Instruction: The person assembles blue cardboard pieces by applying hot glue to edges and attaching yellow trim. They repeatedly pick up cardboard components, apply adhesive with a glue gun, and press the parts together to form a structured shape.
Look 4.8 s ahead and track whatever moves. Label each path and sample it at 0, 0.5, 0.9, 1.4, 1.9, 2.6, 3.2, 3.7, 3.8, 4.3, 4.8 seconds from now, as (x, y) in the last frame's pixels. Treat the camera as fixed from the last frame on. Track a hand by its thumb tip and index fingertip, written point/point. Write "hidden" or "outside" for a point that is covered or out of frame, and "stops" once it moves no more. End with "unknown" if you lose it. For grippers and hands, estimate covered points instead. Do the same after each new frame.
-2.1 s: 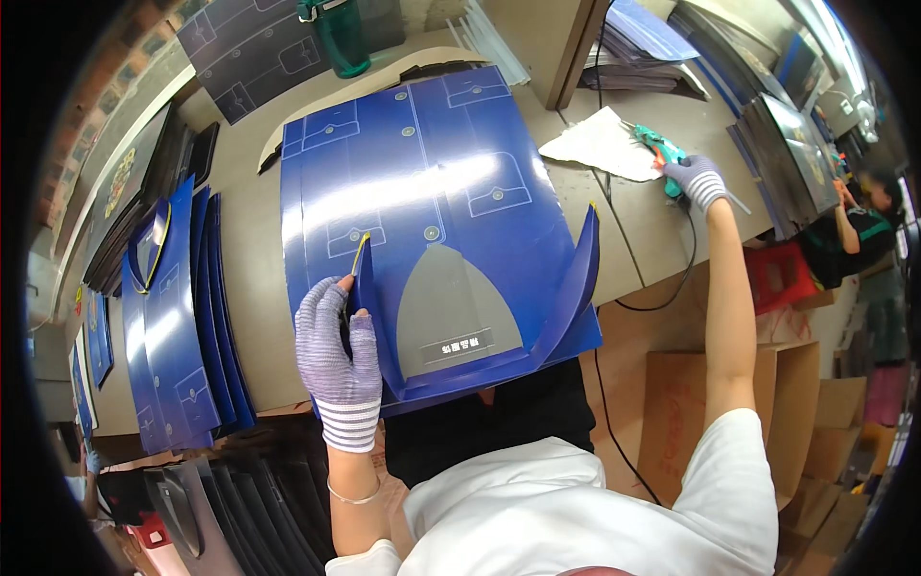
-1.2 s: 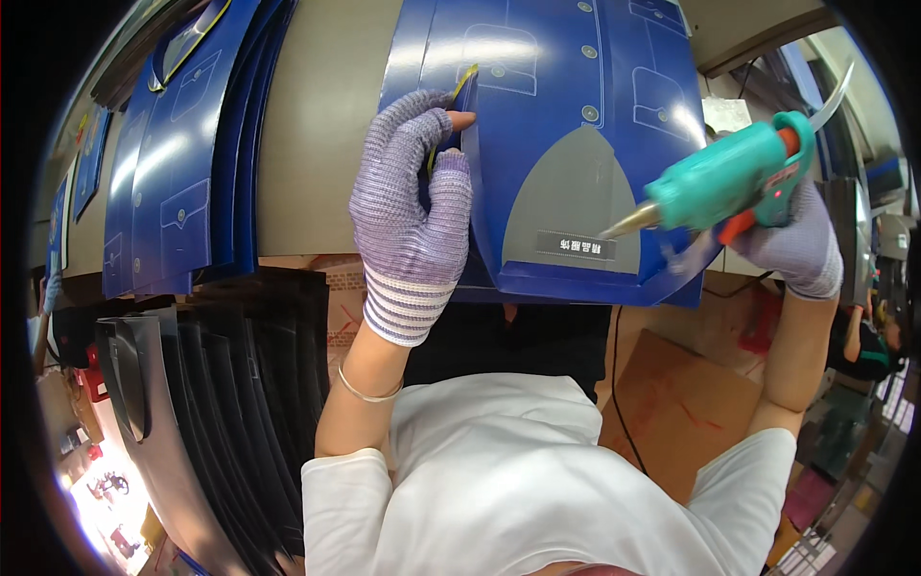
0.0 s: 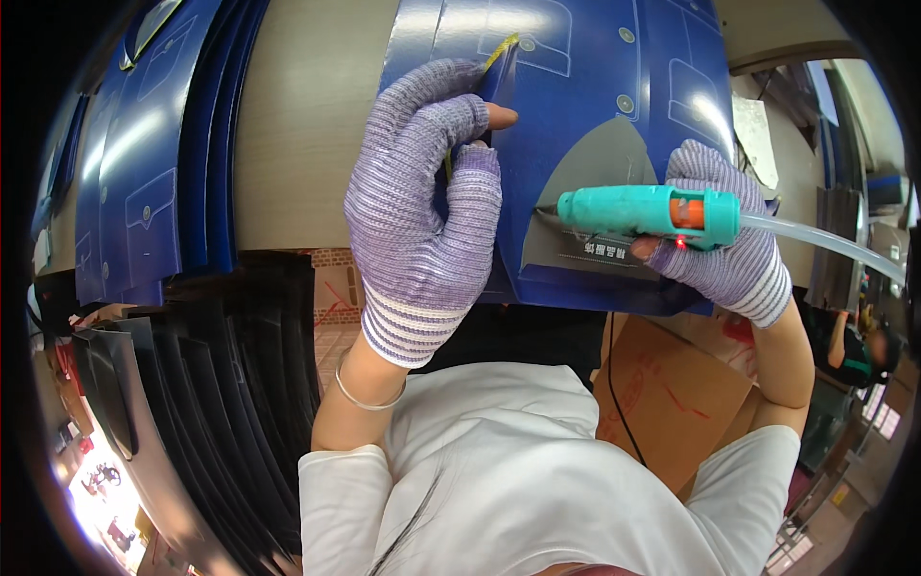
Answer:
teal hot glue gun: (651, 213) (669, 213) (664, 218) (678, 201) (684, 190) (670, 224) (651, 216) (659, 216) (663, 196) (660, 200) (705, 170)
left hand: (472, 144)/(499, 113) (465, 146)/(495, 110) (458, 149)/(490, 110) (455, 155)/(492, 109) (471, 159)/(504, 113) (476, 163)/(504, 117) (497, 175)/(529, 123) (504, 179)/(532, 127) (503, 181)/(534, 131) (505, 183)/(538, 131) (529, 191)/(560, 144)
right hand: (626, 269)/(651, 210) (632, 261)/(661, 224) (630, 264)/(663, 231) (634, 240)/(670, 208) (642, 231)/(674, 201) (638, 243)/(667, 211) (627, 241)/(672, 210) (634, 234)/(671, 199) (639, 223)/(678, 191) (638, 225)/(676, 192) (674, 190)/(704, 172)

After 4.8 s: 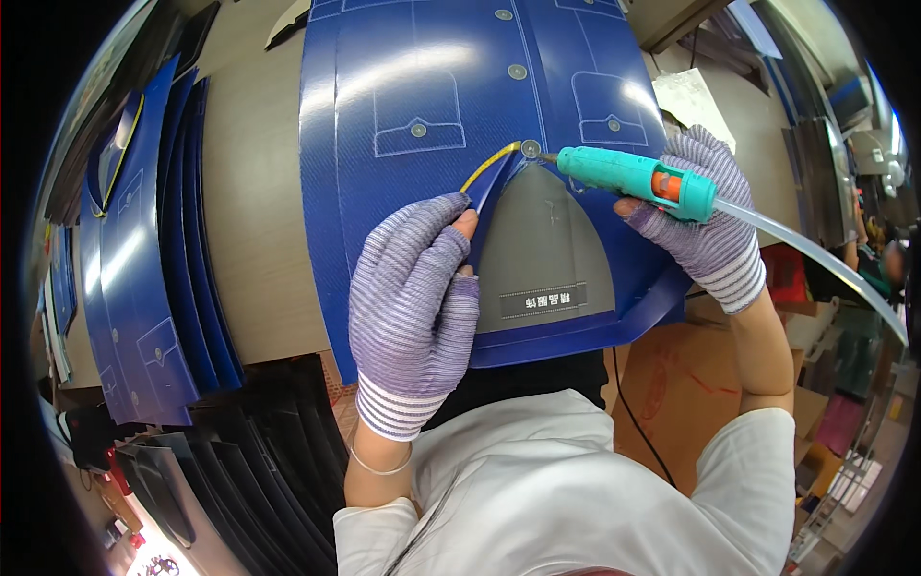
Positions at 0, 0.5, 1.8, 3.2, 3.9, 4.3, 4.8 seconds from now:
teal hot glue gun: (638, 179) (638, 181) (640, 187) (697, 266) (697, 274) (713, 224) (731, 119)
right hand: (609, 212)/(639, 180) (614, 216)/(643, 181) (622, 225)/(655, 187) (679, 303)/(704, 261) (673, 320)/(687, 269) (716, 261)/(717, 205) (720, 125)/(725, 128)

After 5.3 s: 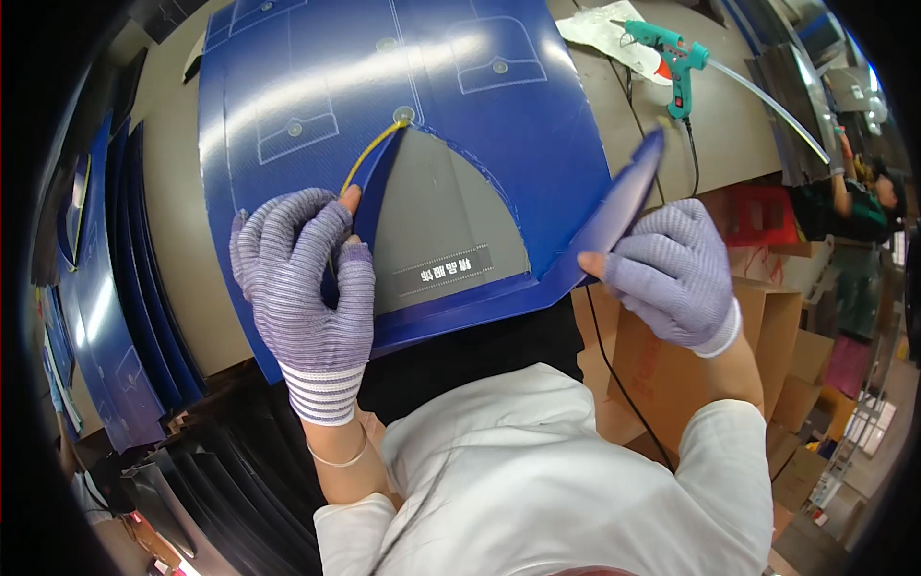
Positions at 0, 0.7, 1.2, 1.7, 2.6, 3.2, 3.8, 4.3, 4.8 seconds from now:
blue collar strip with yellow trim: (458, 310) (479, 308) (476, 305) (483, 303) (499, 299) (510, 335) (508, 350) (513, 346) (510, 318)
left hand: (342, 250)/(347, 203) (358, 248)/(360, 197) (352, 248)/(362, 199) (382, 203)/(378, 163) (393, 200)/(392, 158) (409, 254)/(405, 191) (396, 259)/(403, 192) (412, 259)/(406, 192) (385, 242)/(376, 183)
right hand: (619, 274)/(595, 258) (537, 223)/(517, 160) (511, 211)/(501, 166) (485, 171)/(465, 137) (468, 168)/(452, 133) (487, 207)/(457, 167) (472, 200)/(436, 169) (473, 217)/(456, 171) (529, 154)/(517, 129)

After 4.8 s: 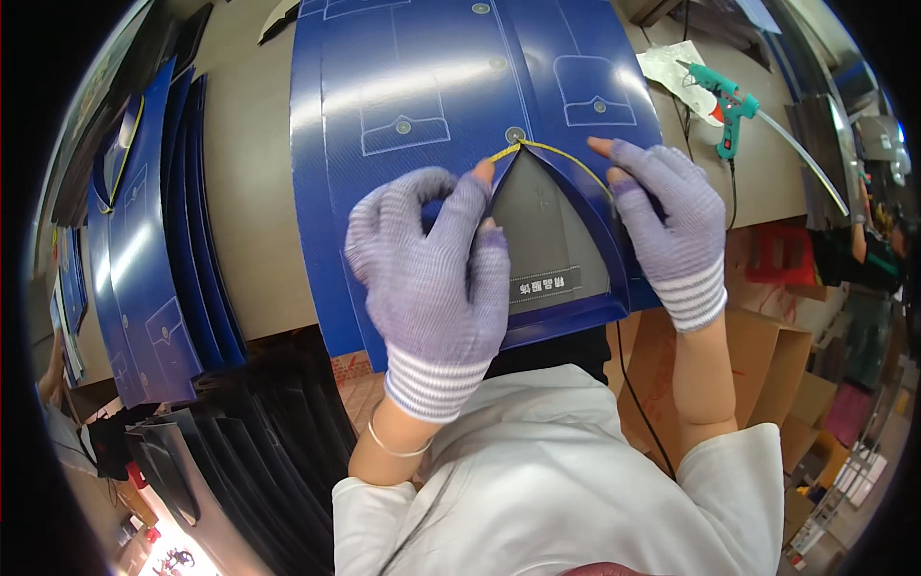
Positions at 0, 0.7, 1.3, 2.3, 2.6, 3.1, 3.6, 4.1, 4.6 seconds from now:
blue shirt-print cardboard panel: (479, 118) (477, 106) (496, 76) (127, 254) stops
blue collar strip with yellow trim: (554, 320) (566, 294) (773, 218) (106, 131) stops
blue collar strip with yellow trim: (279, 14) (279, 14) (279, 14) (279, 14) outside outside (290, 164) (437, 216) (464, 141)
left hand: (481, 233)/(482, 179) (428, 249)/(399, 218) (525, 375)/(527, 329) (188, 239)/(203, 188) (312, 264)/(330, 229) (341, 266)/(355, 237) (321, 296)/(288, 280) (393, 210)/(387, 207) (342, 316)/(345, 297)
right hand: (612, 176)/(603, 153) (682, 168)/(685, 143) (782, 26)/outside (629, 17)/(617, 7) outside outside (511, 29)/(486, 12) (556, 96)/(551, 59) (786, 176)/(788, 164)

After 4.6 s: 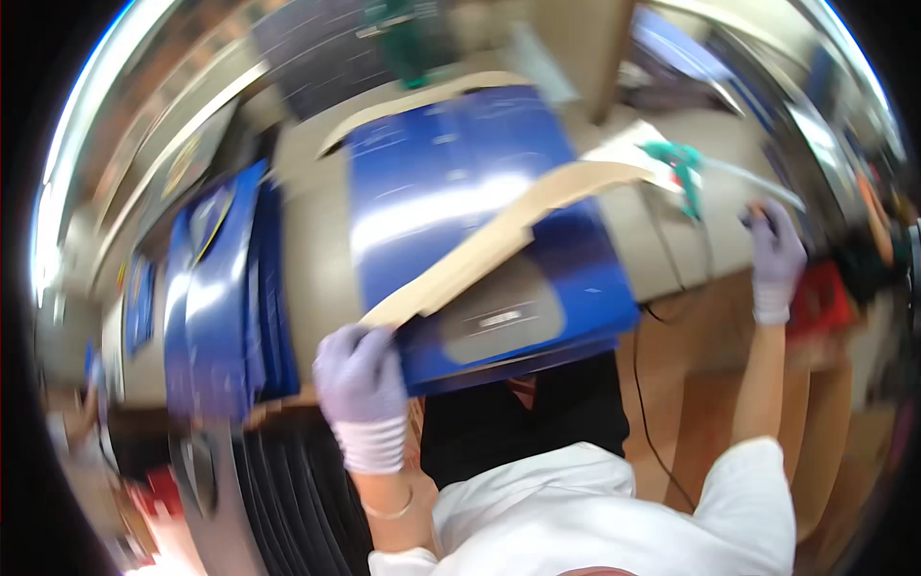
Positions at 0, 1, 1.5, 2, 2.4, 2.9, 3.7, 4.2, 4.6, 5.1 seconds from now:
teal hot glue gun: (679, 164) (615, 297) (612, 290) (631, 285) (618, 289) (625, 285) (649, 273) (654, 276) (609, 297) (710, 221)
blue collar strip with yellow trim: (489, 245) (539, 244) (542, 247) (546, 249) (544, 249) (541, 251) (544, 254) (543, 252) (537, 251) (528, 244)
left hand: (387, 347)/(390, 332) (449, 307)/(455, 291) (446, 307)/(455, 285) (445, 310)/(452, 289) (443, 310)/(451, 289) (441, 311)/(450, 286) (444, 312)/(451, 289) (445, 310)/(451, 291) (446, 312)/(451, 292) (422, 307)/(427, 291)
right hand: (755, 213)/(757, 201) (581, 318)/(605, 309) (581, 315)/(602, 300) (602, 306)/(618, 286) (585, 309)/(623, 310) (592, 301)/(625, 301) (617, 293)/(645, 289) (626, 295)/(654, 291) (579, 314)/(611, 300) (689, 228)/(698, 228)

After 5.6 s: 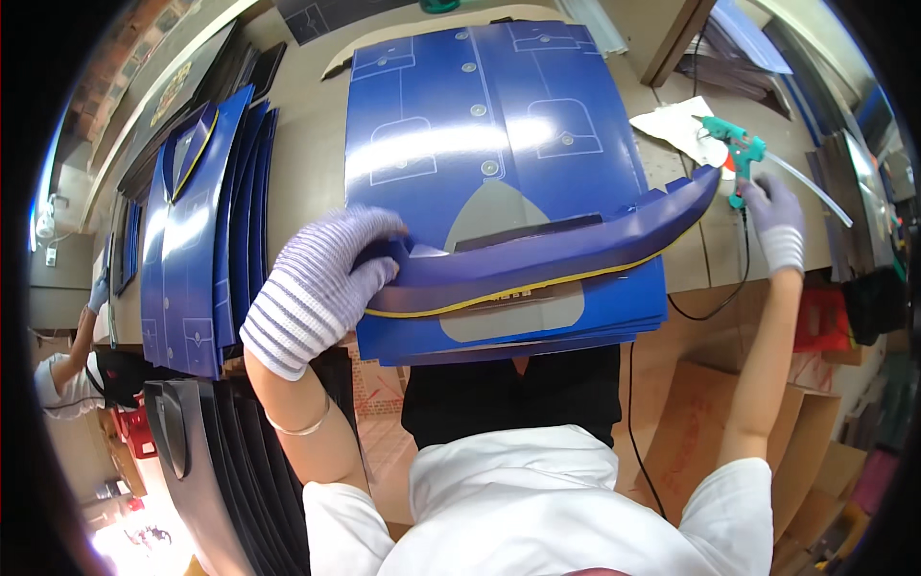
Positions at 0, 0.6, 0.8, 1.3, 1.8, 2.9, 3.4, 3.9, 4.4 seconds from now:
blue collar strip with yellow trim: (532, 264) (535, 324) (535, 365) (524, 333) (520, 332) (517, 334) (515, 339) (512, 344) (525, 334)
left hand: (388, 276)/(398, 228) (449, 349)/(453, 333) (453, 393)/(459, 375) (447, 361)/(455, 340) (447, 354)/(452, 341) (462, 352)/(462, 343) (469, 363)/(464, 334) (487, 377)/(479, 342) (481, 359)/(471, 329)
right hand: (740, 175)/(754, 183) (638, 307)/(633, 298) (626, 353)/(617, 349) (611, 318)/(600, 316) (601, 324)/(599, 315) (573, 334)/(555, 318) (569, 343)/(554, 329) (554, 359)/(538, 340) (581, 339)/(565, 330)

